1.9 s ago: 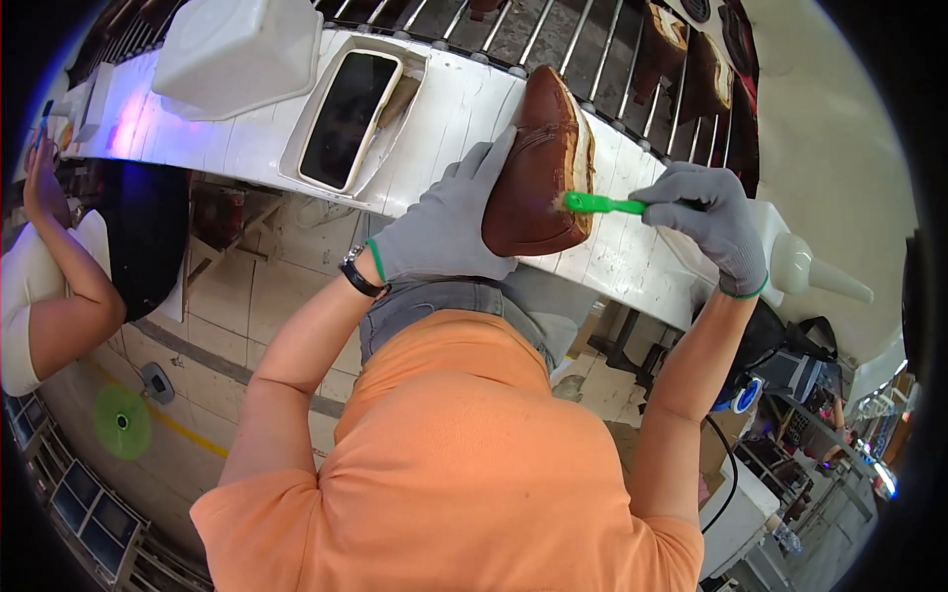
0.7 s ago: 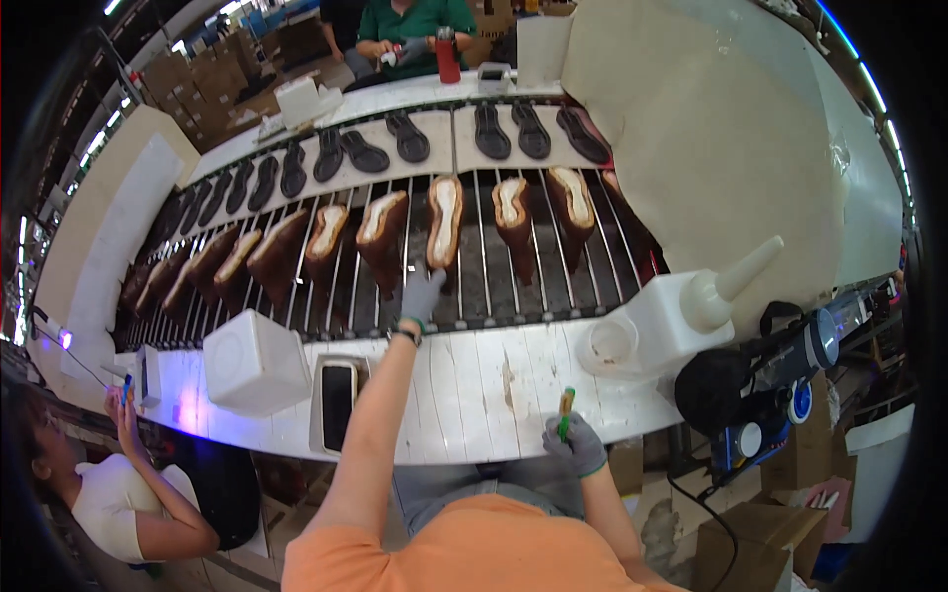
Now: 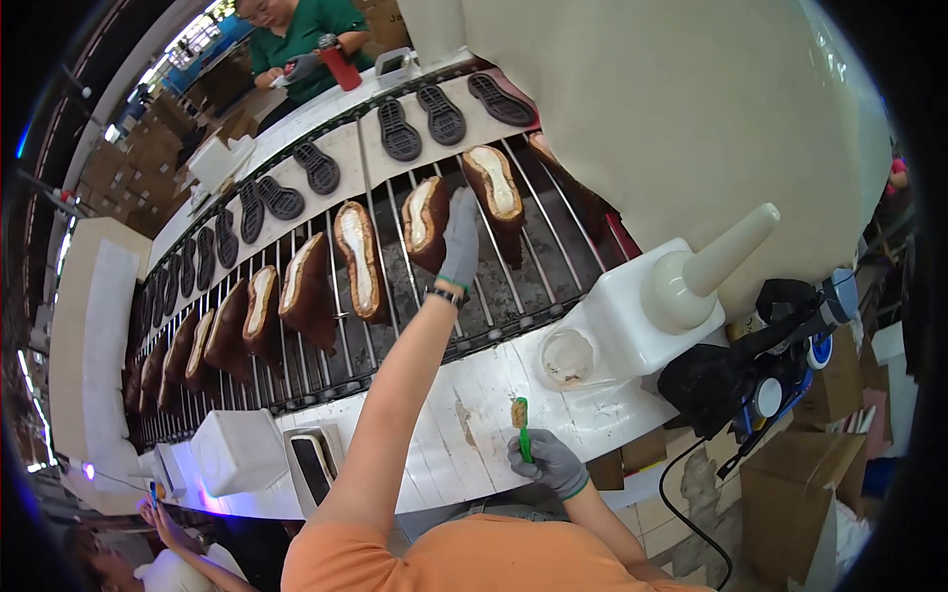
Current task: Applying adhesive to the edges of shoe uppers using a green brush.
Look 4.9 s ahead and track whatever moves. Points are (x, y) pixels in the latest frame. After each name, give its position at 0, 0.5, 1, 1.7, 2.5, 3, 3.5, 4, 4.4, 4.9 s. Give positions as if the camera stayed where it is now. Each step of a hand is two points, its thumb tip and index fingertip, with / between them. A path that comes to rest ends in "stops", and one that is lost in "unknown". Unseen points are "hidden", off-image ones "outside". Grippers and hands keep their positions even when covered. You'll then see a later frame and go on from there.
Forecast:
green brush: (523, 432) (513, 441) (523, 424) (548, 405) (551, 401) (551, 403) (550, 404) (547, 403) (592, 361) (591, 359)
brown leather boot upper: (496, 197) (496, 197) (504, 214) (459, 398) (437, 473) (417, 462) (382, 448) (390, 435) (414, 453) (427, 478)
left hand: (462, 192)/(461, 186) (447, 151)/(468, 156) (475, 168)/(487, 169) (466, 390)/(437, 367) (391, 440)/(424, 429) (430, 439)/(426, 426) (312, 444)/(350, 407) (311, 446)/(335, 405) (443, 463)/(413, 439) (455, 490)/(421, 463)
right hand: (533, 444)/(506, 447) (520, 452)/(497, 454) (533, 439)/(507, 435) (552, 423)/(531, 417) (558, 412)/(536, 405) (558, 412)/(537, 403) (556, 411)/(535, 404) (551, 411)/(529, 399) (599, 392)/(597, 382) (602, 370)/(612, 366)

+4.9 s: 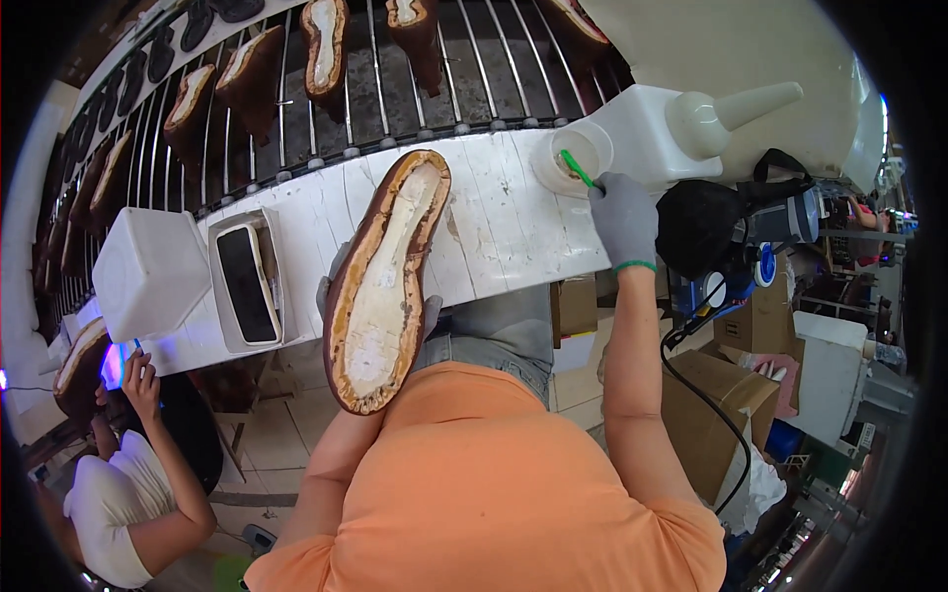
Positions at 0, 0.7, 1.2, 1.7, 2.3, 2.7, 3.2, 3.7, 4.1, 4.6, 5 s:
green brush: (582, 175) (550, 234) (486, 271) (494, 175) (488, 242) (479, 308) (472, 355) (472, 211) (469, 189) (585, 173) (586, 192)
brown leather boot upper: (385, 281) (432, 280) (432, 282) (435, 280) (436, 280) (432, 280) (438, 305) (450, 231) (450, 184) (411, 208) (388, 248)
left hand: (426, 292)/(395, 244) (464, 303)/(411, 265) (466, 294)/(410, 289) (457, 291)/(418, 289) (454, 277)/(413, 267) (454, 274)/(413, 246) (476, 314)/(450, 233) (439, 305)/(470, 221) (421, 239)/(455, 175) (365, 206)/(389, 185) (340, 222)/(402, 216)
right hand: (595, 187)/(601, 188) (561, 256)/(543, 240) (510, 293)/(502, 269) (518, 201)/(517, 186) (516, 270)/(507, 252) (513, 323)/(500, 299) (513, 356)/(499, 335) (540, 221)/(526, 190) (537, 195)/(520, 169) (598, 195)/(599, 192) (595, 201)/(583, 193)

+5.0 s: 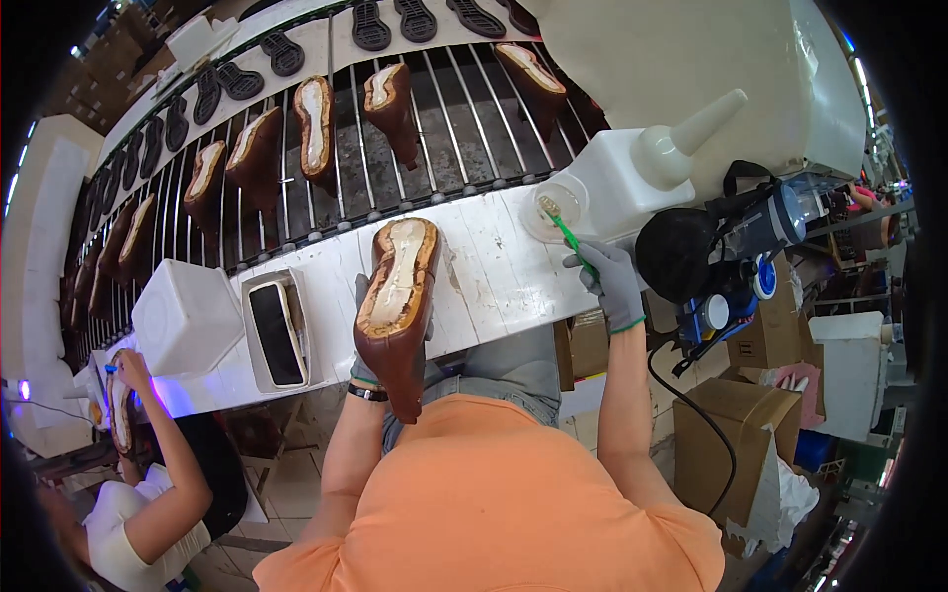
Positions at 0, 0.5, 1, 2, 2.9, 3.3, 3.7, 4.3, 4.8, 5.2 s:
green brush: (570, 238) (515, 321) (493, 252) (479, 214) (493, 249) (490, 252) (459, 189) (494, 294) (523, 349) (516, 340)
brown leather boot upper: (397, 303) (440, 310) (444, 311) (445, 314) (445, 309) (439, 308) (445, 312) (433, 313) (435, 311) (458, 336)
left hand: (354, 282)/(408, 275) (387, 273)/(420, 256) (416, 292)/(414, 248) (428, 300)/(428, 248) (416, 286)/(429, 249) (409, 290)/(418, 246) (434, 297)/(432, 250) (403, 285)/(414, 247) (400, 266)/(426, 252) (440, 269)/(477, 277)
right hand: (578, 245)/(568, 239) (550, 321)/(531, 294) (531, 268)/(516, 245) (523, 219)/(505, 204) (534, 247)/(518, 229) (531, 251)/(515, 236) (512, 198)/(492, 181) (539, 291)/(520, 274) (559, 341)/(538, 319) (550, 327)/(529, 308)

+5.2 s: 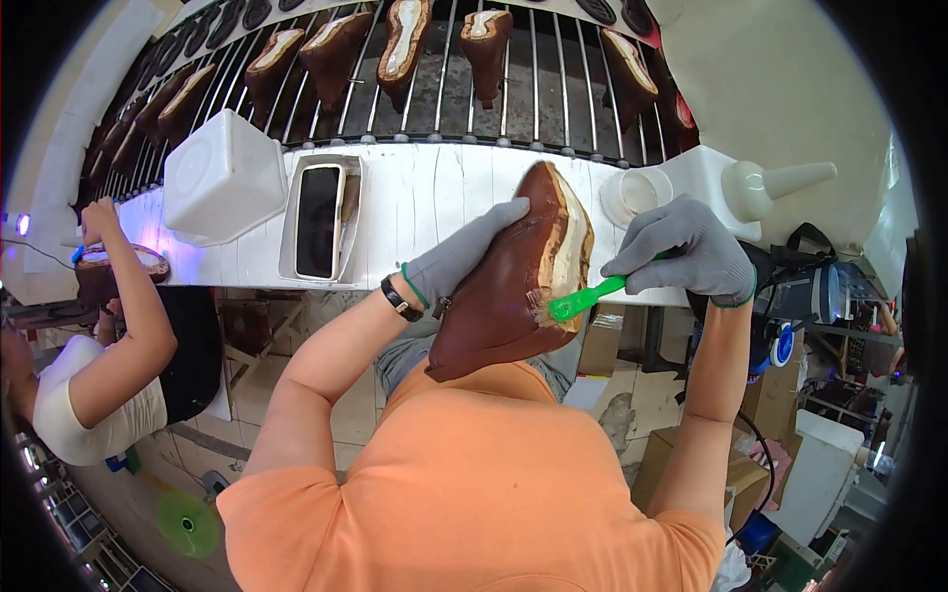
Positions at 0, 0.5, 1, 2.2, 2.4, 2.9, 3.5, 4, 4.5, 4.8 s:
green brush: (591, 296) (588, 264) (601, 273) (617, 274) (620, 265) (611, 254) (619, 285) (709, 204) (521, 167) (486, 202)
brown leather boot upper: (515, 278) (515, 303) (523, 319) (530, 305) (530, 286) (527, 274) (535, 319) (529, 269) (469, 187) (466, 172)
left hand: (526, 205)/(552, 228) (611, 309)/(608, 281) (609, 353)/(614, 314) (602, 329)/(610, 301) (585, 274)/(586, 240) (534, 200)/(557, 215) (591, 306)/(599, 283) (570, 245)/(574, 226) (451, 187)/(470, 171) (433, 190)/(471, 173)
right hand: (628, 295)/(614, 268) (620, 268)/(602, 240) (632, 275)/(615, 245) (641, 275)/(626, 247) (649, 277)/(641, 246) (646, 268)/(637, 242) (646, 282)/(629, 256) (688, 228)/(665, 208) (513, 240)/(544, 155) (504, 245)/(548, 167)

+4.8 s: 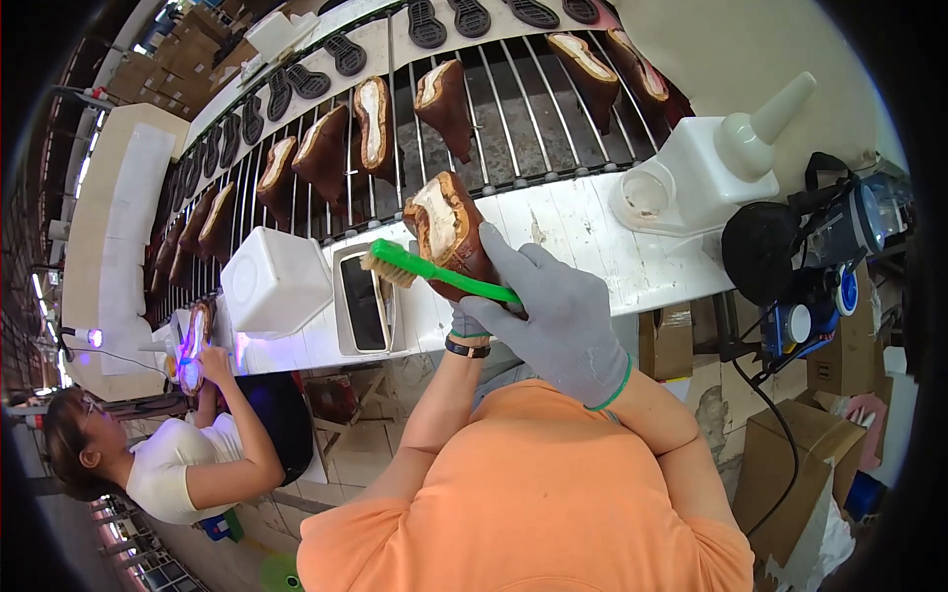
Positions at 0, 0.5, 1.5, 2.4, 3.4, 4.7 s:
green brush: (441, 275) (435, 312) (675, 227) (615, 257) (535, 208) (609, 257)
brown leather boot upper: (450, 237) (443, 240) (470, 256) (504, 249) (502, 242) (489, 92)
left hand: (442, 254)/(475, 226) (415, 263)/(448, 232) (413, 226)/(448, 210) (489, 330)/(487, 244) (502, 325)/(475, 226) (500, 121)/(481, 107)
right hand: (473, 305)/(486, 225) (479, 305)/(484, 240) (619, 242)/(627, 256) (606, 278)/(591, 279) (557, 219)/(556, 211) (614, 277)/(615, 261)

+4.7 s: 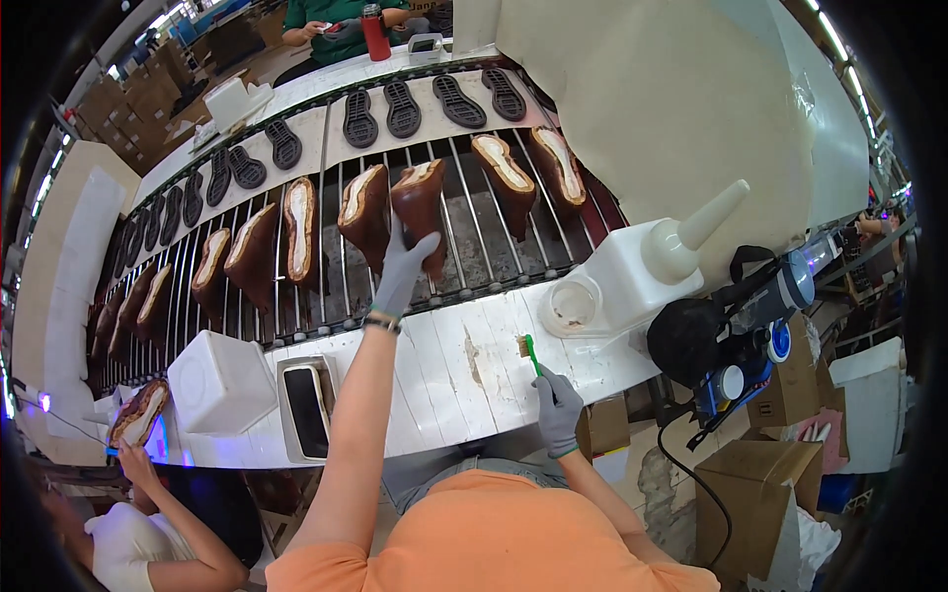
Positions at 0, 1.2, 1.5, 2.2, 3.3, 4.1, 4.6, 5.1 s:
green brush: (535, 363) (567, 365) (558, 349) (560, 333) (577, 332) (567, 318) (476, 407) (466, 419)
brown leather boot upper: (421, 207) hidden hidden hidden (396, 240) stops
brown leather boot upper: (560, 172) hidden hidden (534, 147) (415, 365) (373, 421) (442, 432) (460, 432)
left hand: (430, 238)/(412, 218) (505, 118)/(506, 120) (503, 107)/(503, 109) (522, 105)/(517, 107) (413, 332)/(407, 327) (416, 435)/(385, 405) (386, 413)/(419, 387) (441, 428)/(411, 405)
right hand: (540, 381)/(540, 366) (565, 372)/(569, 373) (556, 369)/(567, 370) (556, 358)/(566, 362) (584, 350)/(592, 342) (580, 335)/(579, 335) (502, 425)/(492, 412) (486, 439)/(481, 421)

